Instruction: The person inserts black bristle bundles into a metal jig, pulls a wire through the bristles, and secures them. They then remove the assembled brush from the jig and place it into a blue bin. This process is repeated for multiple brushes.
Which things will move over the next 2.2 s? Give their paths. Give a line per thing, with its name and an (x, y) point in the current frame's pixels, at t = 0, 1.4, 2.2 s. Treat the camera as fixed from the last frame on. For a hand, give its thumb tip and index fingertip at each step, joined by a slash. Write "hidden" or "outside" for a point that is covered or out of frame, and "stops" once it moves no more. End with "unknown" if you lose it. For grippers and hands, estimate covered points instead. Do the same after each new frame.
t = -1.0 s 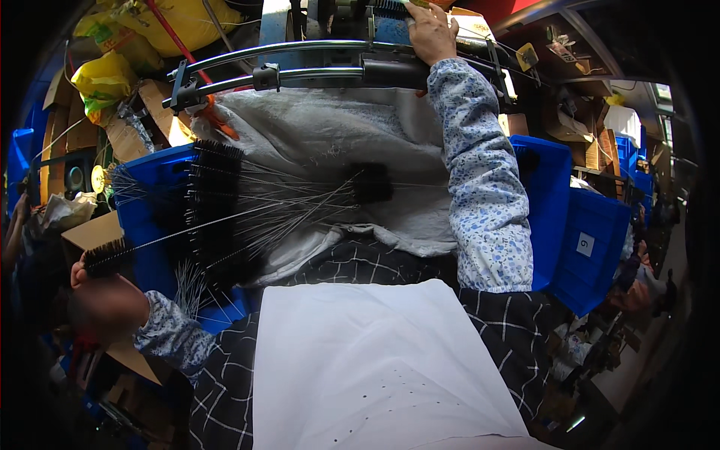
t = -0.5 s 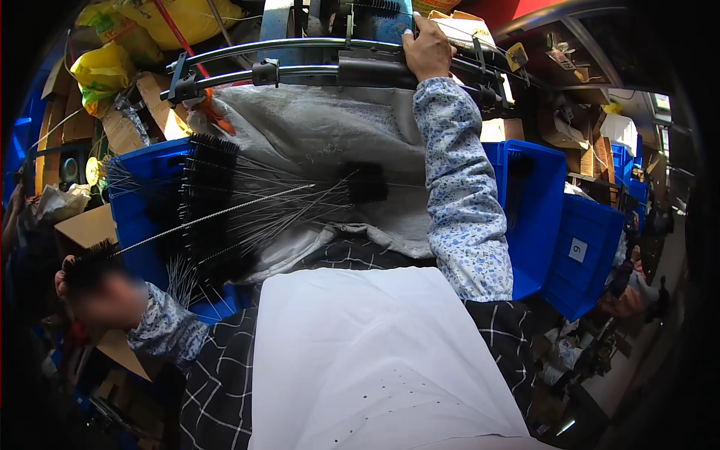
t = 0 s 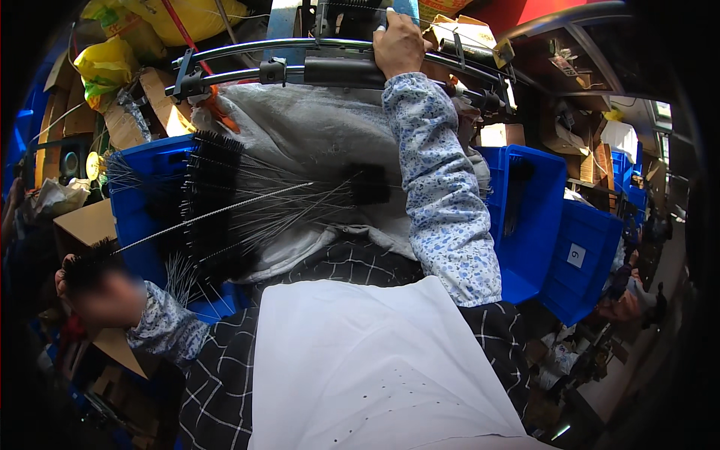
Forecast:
black bristle brush with wire handle: (96, 258) (293, 163) (402, 19)
sliding metal jig with black grip: (342, 70) (405, 79) (401, 76)
left hand: (76, 260)/(65, 266) (242, 169)/(249, 157) (166, 187)/(169, 187)
right hand: (380, 28)/(390, 11) (333, 161)/(328, 144) (414, 30)/(414, 17)

